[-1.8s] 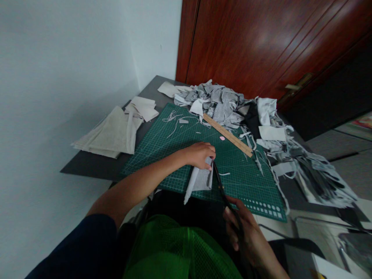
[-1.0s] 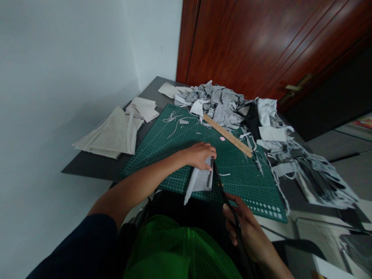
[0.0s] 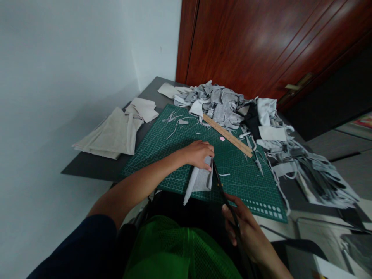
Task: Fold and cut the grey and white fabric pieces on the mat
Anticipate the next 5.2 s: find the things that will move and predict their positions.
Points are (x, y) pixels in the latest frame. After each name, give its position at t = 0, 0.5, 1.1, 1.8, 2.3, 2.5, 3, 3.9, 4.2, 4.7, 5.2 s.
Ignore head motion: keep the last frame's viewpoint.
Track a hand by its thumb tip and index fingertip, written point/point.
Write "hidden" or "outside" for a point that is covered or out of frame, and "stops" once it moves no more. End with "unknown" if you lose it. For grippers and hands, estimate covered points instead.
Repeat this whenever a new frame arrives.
right hand: (224, 205)/(222, 196) (225, 201)/(224, 195) (224, 200)/(222, 193) (224, 203)/(223, 194) (224, 203)/(223, 194) (224, 203)/(222, 194) (225, 202)/(225, 194) (225, 197)/(223, 191) stops

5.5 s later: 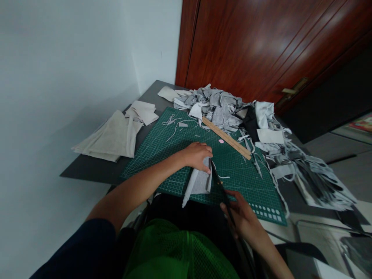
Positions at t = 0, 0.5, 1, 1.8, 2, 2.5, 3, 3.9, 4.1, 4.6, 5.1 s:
grey fabric piece: (199, 181) (199, 181) (199, 181) (199, 180) (199, 181) (199, 181) (199, 181) (207, 174) (206, 170) (213, 181) (211, 172)
black scissors: (224, 196) (226, 193) (225, 193) (224, 192) (224, 192) (224, 193) (225, 193) (233, 201) (222, 202) (241, 191) (232, 193)
left hand: (209, 174)/(211, 160) (209, 174)/(211, 160) (209, 174)/(211, 160) (210, 172)/(210, 161) (210, 173)/(210, 161) (210, 173)/(210, 161) (209, 173)/(210, 161) (212, 162)/(210, 149) (211, 159)/(212, 141) (215, 171)/(217, 165) (212, 164)/(208, 164)
right hand: (219, 203)/(221, 195) (222, 207)/(224, 192) (224, 206)/(225, 191) (223, 205)/(223, 189) (223, 205)/(223, 189) (224, 204)/(224, 189) (225, 204)/(223, 189) (236, 213)/(233, 198) (225, 213)/(220, 203) (244, 195)/(239, 189) (246, 200)/(236, 198)

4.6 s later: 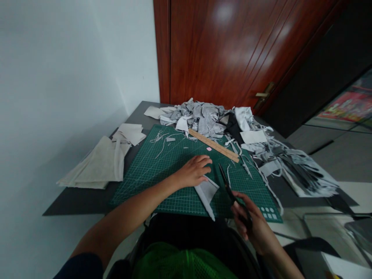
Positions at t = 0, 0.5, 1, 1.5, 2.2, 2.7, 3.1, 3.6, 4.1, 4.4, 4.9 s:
grey fabric piece: (206, 191) (203, 182) (212, 173) (211, 170) (212, 175) (205, 171) (198, 173) (195, 179) (194, 183) stops
black scissors: (232, 197) (223, 200) (231, 189) (230, 185) (234, 185) (233, 185) (221, 193) (220, 218) (217, 241) (218, 246) (218, 248)
left hand: (207, 180)/(208, 174) (203, 174)/(199, 174) (214, 189)/(204, 189) (217, 207)/(209, 196) (224, 224)/(219, 198) (207, 209)/(198, 191) (199, 218)/(197, 192) (193, 222)/(193, 204) (190, 222)/(191, 206) (186, 221)/(188, 204) (186, 219)/(187, 206)
right hand: (235, 200)/(232, 194) (235, 205)/(228, 204) (237, 190)/(238, 196) (235, 186)/(233, 189) (240, 186)/(239, 191) (239, 188)/(237, 189) (230, 204)/(225, 199) (235, 226)/(225, 220) (233, 258)/(222, 247) (234, 266)/(224, 255) (235, 269)/(224, 255)

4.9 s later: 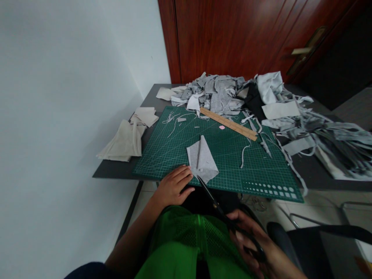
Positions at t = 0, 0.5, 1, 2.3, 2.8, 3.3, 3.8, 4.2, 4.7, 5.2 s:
grey fabric piece: (202, 160) (203, 158) (193, 155) (202, 152) (205, 151) stops
black scissors: (222, 213) (228, 205) (228, 187) (215, 187) (229, 186) (232, 192) (237, 189) (239, 189) (238, 190) (245, 197)
left hand: (193, 189)/(194, 178) (207, 193)/(202, 176) (201, 174)/(190, 171) (217, 145)/(204, 135) (222, 150)/(217, 151) (220, 153)/(226, 157) (222, 155)/(227, 157) (224, 156)/(227, 160) (225, 157)/(227, 161) (227, 161)/(229, 159)
right hand: (235, 230)/(228, 220) (248, 217)/(238, 213) (240, 193)/(235, 192) (217, 196)/(219, 196) (235, 194)/(236, 196) (234, 206)/(236, 203) (241, 201)/(243, 200) (247, 202)/(246, 201) (243, 201)/(244, 200) (256, 212)/(255, 210)

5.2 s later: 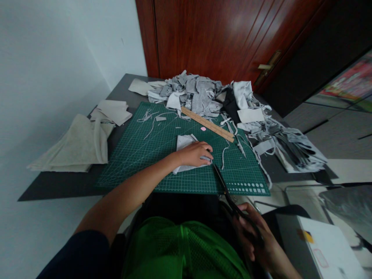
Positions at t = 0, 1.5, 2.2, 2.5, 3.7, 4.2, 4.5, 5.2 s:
grey fabric piece: (191, 153) (190, 154) (190, 154) (190, 155) (189, 154) (186, 150) (181, 144) (182, 143)
black scissors: (229, 200) (220, 186) (218, 178) (218, 178) (225, 114) (235, 100) stops
left hand: (209, 164)/(212, 162) (207, 168)/(208, 156) (208, 166)/(204, 151) (207, 166)/(205, 152) (204, 158)/(208, 151) (193, 140)/(194, 133) (183, 130)/(181, 131) (192, 123)/(184, 122)
right hand: (240, 215)/(238, 212) (230, 196)/(230, 195) (227, 188)/(227, 188) (226, 187)/(226, 185) (222, 126)/(219, 123) (195, 132)/(195, 134) (192, 131)/(192, 126) (191, 127)/(189, 121)

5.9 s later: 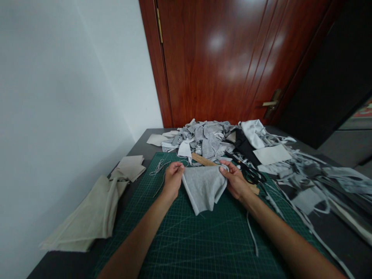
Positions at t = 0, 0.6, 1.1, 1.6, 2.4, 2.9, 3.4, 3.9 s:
grey fabric piece: (204, 186) (206, 180) (209, 181) (207, 176) (212, 176) (210, 172) (209, 173) (206, 203)
left hand: (186, 165)/(183, 166) (186, 170)/(184, 168) (185, 174)/(188, 172) (181, 164)/(179, 165) (180, 164)/(177, 163) (183, 164)/(179, 164) (176, 159)/(174, 158) (209, 182)/(209, 185)
right hand: (220, 168)/(221, 162) (227, 163)/(227, 163) (233, 161)/(233, 161) (236, 161)/(236, 164) (239, 158)/(240, 161) (242, 157)/(239, 160) (241, 166)/(238, 167) (213, 182)/(209, 185)

